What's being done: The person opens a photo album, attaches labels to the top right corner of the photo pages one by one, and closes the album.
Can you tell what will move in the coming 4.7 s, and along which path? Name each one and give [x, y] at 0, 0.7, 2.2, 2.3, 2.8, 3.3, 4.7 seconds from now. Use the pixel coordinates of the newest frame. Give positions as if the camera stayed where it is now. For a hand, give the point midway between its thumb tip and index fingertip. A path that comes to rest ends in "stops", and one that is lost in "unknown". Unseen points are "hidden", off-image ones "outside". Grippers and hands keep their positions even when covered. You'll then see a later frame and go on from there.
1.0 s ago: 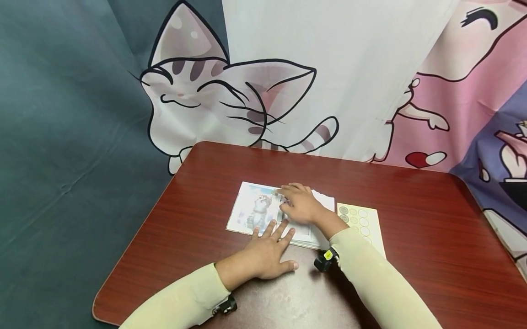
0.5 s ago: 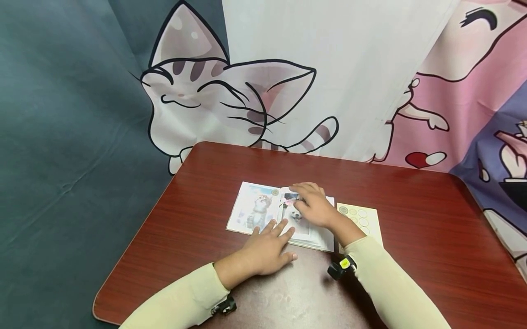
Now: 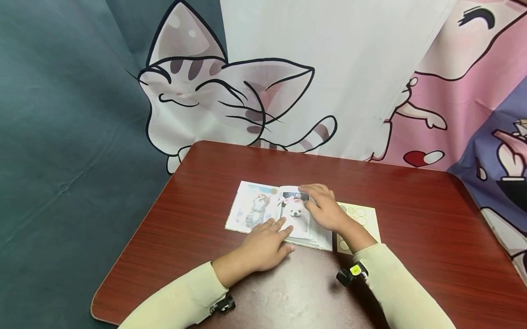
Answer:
left hand: [293, 237] [297, 233] [323, 243] [324, 244] [332, 247] [340, 249] [348, 247]
right hand: [302, 195] [317, 202] [340, 212] [341, 212] [347, 214] [350, 217] [359, 224]

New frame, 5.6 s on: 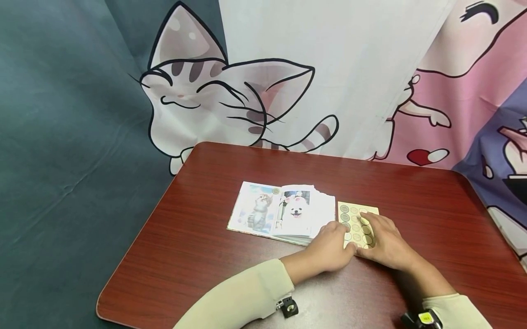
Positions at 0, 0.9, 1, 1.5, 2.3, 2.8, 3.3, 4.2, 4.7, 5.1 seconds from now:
left hand: [351, 238] [348, 231] [347, 230] [347, 223] [351, 229] stops
right hand: [358, 233] [358, 233] [358, 233] [364, 225] [365, 225] [360, 226] [360, 225] [360, 227] stops

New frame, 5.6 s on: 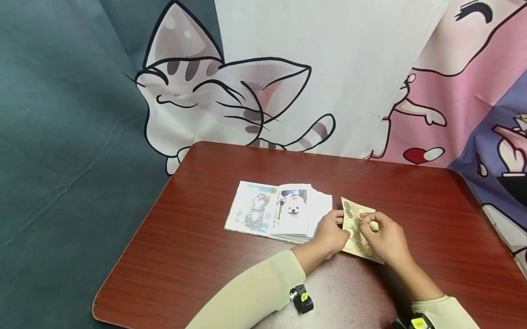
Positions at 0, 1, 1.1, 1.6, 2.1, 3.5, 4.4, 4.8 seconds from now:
round gold sticker: [357, 221] [358, 221] [358, 221] [357, 224] [360, 222] [358, 221] [351, 213] [347, 211]
left hand: [349, 225] [349, 231] [349, 232] [356, 241] [337, 234] [307, 245] unknown
right hand: [365, 225] [366, 225] [366, 225] [364, 226] [367, 224] [364, 224] [357, 214] [353, 211]

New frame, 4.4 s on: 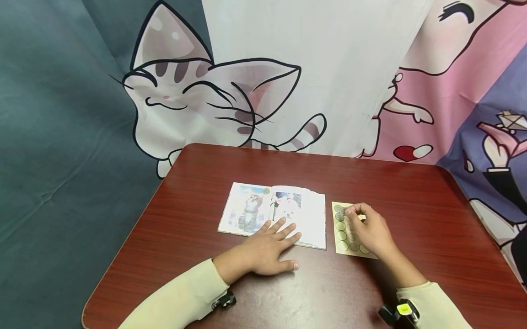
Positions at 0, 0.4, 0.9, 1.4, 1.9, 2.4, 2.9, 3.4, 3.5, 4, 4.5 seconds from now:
round gold sticker: [343, 212] [339, 210] [334, 207] [330, 204] [326, 202] [322, 200] [318, 199] [316, 198] [315, 197] [313, 196] [309, 195]
right hand: [349, 213] [345, 209] [341, 207] [337, 204] [333, 202] [329, 200] [324, 199] [322, 198] [321, 198] [318, 197] [315, 195]

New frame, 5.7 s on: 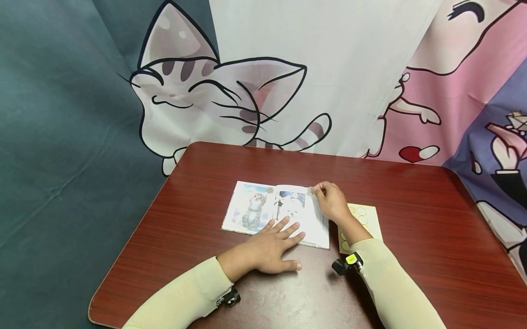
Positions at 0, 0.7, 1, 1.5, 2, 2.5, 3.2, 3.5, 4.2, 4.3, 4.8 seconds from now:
right hand: [316, 190] [312, 188] [310, 188] [309, 189] [307, 191] [306, 188] [312, 193] [318, 198] [310, 227] stops

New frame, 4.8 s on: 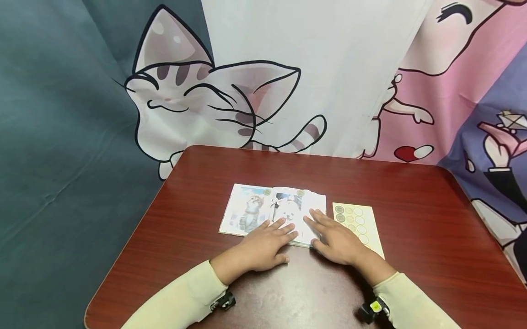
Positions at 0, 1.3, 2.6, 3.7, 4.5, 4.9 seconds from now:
left hand: [294, 247] [280, 220] [243, 219] [243, 227] [263, 220] [282, 226]

